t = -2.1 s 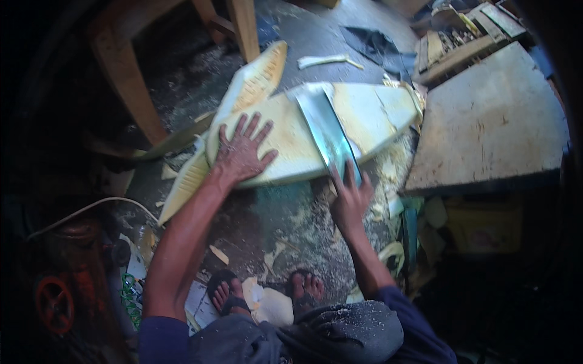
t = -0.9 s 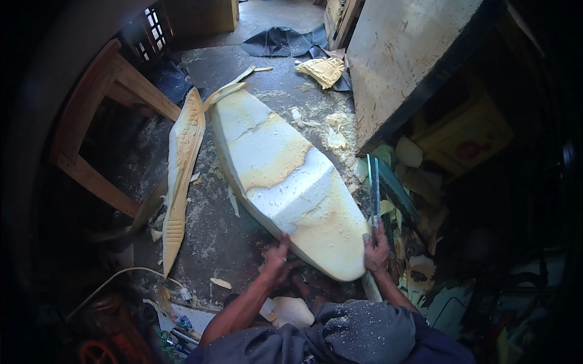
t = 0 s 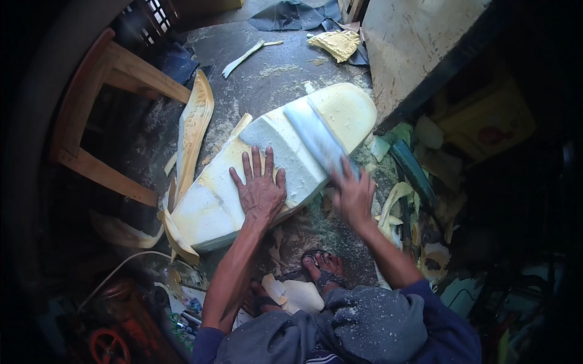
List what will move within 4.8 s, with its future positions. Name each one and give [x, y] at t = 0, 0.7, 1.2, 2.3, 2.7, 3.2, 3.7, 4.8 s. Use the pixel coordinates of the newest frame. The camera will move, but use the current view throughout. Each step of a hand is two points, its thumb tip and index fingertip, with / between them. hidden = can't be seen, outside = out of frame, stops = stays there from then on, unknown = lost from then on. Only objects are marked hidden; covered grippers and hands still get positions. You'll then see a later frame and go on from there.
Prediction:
flat blue-green sanding block: [319, 141] [304, 143] [332, 180] [338, 177] [349, 191] [345, 159] [400, 201] [392, 195]
right hand: [345, 194]/[335, 166] [344, 223]/[332, 199] [347, 221]/[334, 199] [356, 216]/[341, 197] [363, 222]/[349, 202] [362, 216]/[356, 190] [391, 237]/[405, 218] [308, 151]/[302, 148]

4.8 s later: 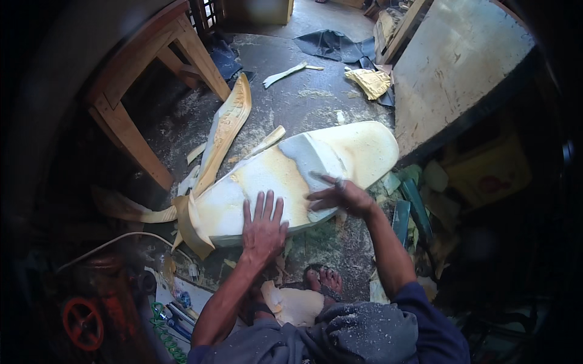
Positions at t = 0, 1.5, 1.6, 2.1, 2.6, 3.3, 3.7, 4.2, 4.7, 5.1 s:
foam motorcycle seat: [290, 180] [290, 183] [292, 180] [292, 180] [290, 177] [305, 208] [296, 209] [304, 211] [306, 211] [308, 214]
left hand: [286, 226]/[282, 203] [194, 215]/[191, 199] [186, 225]/[178, 212] [185, 222]/[190, 219] [188, 220]/[196, 205] [222, 255]/[217, 235] [227, 253]/[229, 237] [213, 250]/[214, 239] [208, 242]/[220, 242] [219, 235]/[233, 248]
right hand: [335, 171]/[328, 168] [337, 166]/[339, 148] [337, 165]/[340, 147] [336, 165]/[339, 148] [336, 164]/[339, 146] [351, 181]/[349, 162] unknown

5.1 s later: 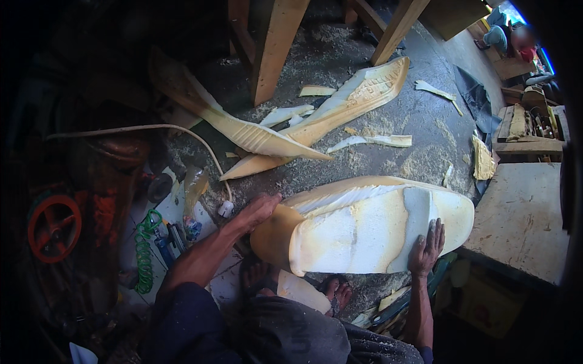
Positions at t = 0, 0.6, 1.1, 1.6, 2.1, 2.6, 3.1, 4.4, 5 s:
foam motorcycle seat: [366, 227] [367, 233] [367, 233] [370, 228] [386, 229] [387, 229] [380, 227] [374, 222] [375, 219]
left hand: [281, 193]/[281, 211] [321, 184]/[309, 201] [338, 180]/[324, 193] [317, 157]/[309, 146] [286, 240]/[288, 209] [295, 248]/[290, 208] [308, 251]/[300, 213] [270, 197]/[272, 182] [289, 191]/[292, 182]
right hand: [422, 237]/[433, 221] [422, 239]/[433, 224] [423, 239]/[434, 224] [422, 238]/[433, 221] [419, 233]/[430, 217] [418, 229]/[429, 214] [419, 230]/[431, 214] [426, 227]/[437, 212] [431, 223]/[439, 209]

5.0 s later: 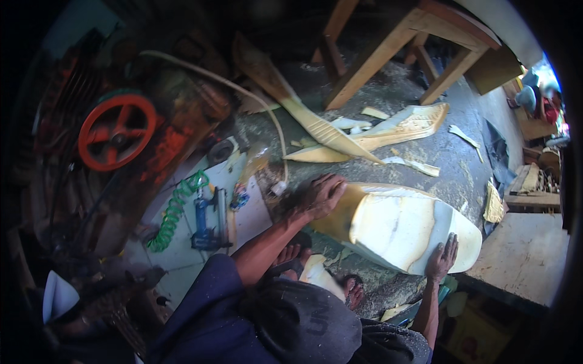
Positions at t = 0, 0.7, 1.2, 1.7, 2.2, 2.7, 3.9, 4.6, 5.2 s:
foam motorcycle seat: [401, 227] [411, 226] [411, 226] [411, 226] [411, 226] [411, 226] [396, 204] [381, 218] [385, 215]
long curved foam offcut: [301, 113] [310, 121] [387, 242] [379, 241] [394, 239] [428, 236] [454, 296] [431, 308] [438, 304]
left hand: [342, 184]/[344, 179] [322, 132]/[330, 119] [370, 281]/[393, 279] [345, 243]/[351, 229] [325, 178]/[334, 167] [326, 194]/[341, 173] [312, 119]/[325, 123] [301, 123]/[315, 128] [289, 146]/[304, 145]
right hand: [443, 245]/[451, 235] [441, 245]/[450, 234] [433, 243]/[443, 235] [369, 283]/[372, 262] [410, 295]/[420, 275] [427, 268]/[440, 251] [435, 307]/[451, 311] [410, 325]/[427, 324] [397, 279]/[413, 271]

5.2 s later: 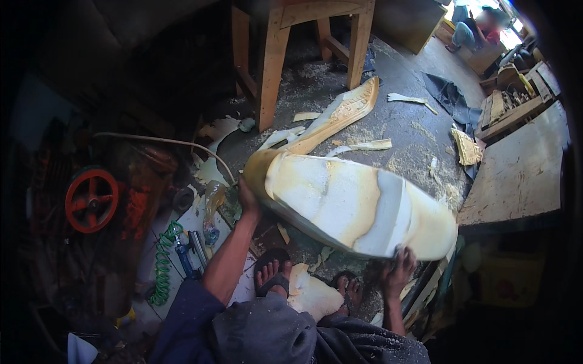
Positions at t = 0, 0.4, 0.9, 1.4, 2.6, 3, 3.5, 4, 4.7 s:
foam motorcycle seat: [351, 205] [362, 199] [389, 175] [394, 162] [394, 162] [391, 162] [404, 158] [394, 154] [395, 151]
flat blue-green sanding block: [410, 303] [410, 303] [410, 303] [410, 303] [410, 303] [423, 282] stops
long curved foam offcut: [435, 278] [435, 278] [435, 278] [433, 262] [438, 315] stops
left hand: [241, 176]/[255, 170] [261, 188]/[260, 175] [312, 211]/[310, 193] [326, 182]/[321, 161] [352, 228]/[363, 226] [347, 217]/[357, 217] [365, 201]/[364, 179] [365, 223]/[355, 190] [358, 214]/[350, 191]
right hand: [389, 260]/[401, 246] [374, 242]/[389, 223] [386, 220]/[392, 200] [412, 277]/[430, 274] [371, 231]/[384, 210] [396, 307]/[409, 305] [347, 341]/[362, 338] [379, 338]/[396, 336] [419, 363]/[433, 352]

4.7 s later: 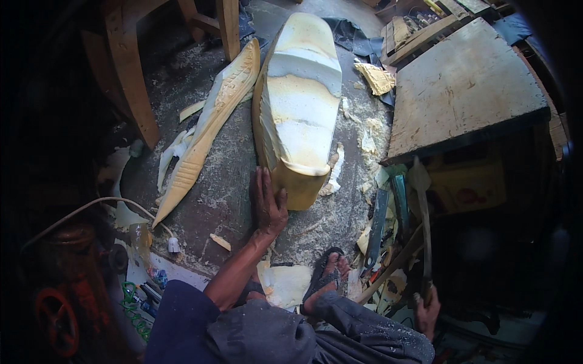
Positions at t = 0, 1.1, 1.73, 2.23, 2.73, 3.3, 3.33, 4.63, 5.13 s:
foam motorcycle seat: [299, 109] [306, 104] [302, 101] [320, 118] [325, 130] [275, 189] [270, 184] [281, 178] [283, 175]
flat blue-green sanding block: [376, 229] [376, 229] [376, 229] [376, 229] [376, 229] [376, 229] [376, 229] [377, 114] [354, 152]
long knife with wooden handle: [426, 246] [364, 193] [374, 197] [356, 236] [357, 219] [358, 198] stops
left hand: [285, 190]/[265, 170] [301, 192]/[295, 172] [304, 186]/[297, 167] [314, 171]/[303, 152] [261, 123]/[278, 127] [236, 270]/[246, 271] [245, 272]/[251, 272] [264, 205]/[269, 180] [264, 206]/[269, 182]
right hand: [418, 297]/[426, 281] [367, 250]/[357, 248] [367, 236]/[377, 229] [352, 251]/[360, 240] [360, 207]/[376, 199] [325, 207]/[333, 188] [328, 205]/[336, 188] [333, 136]/[343, 132] [326, 157]/[331, 154]

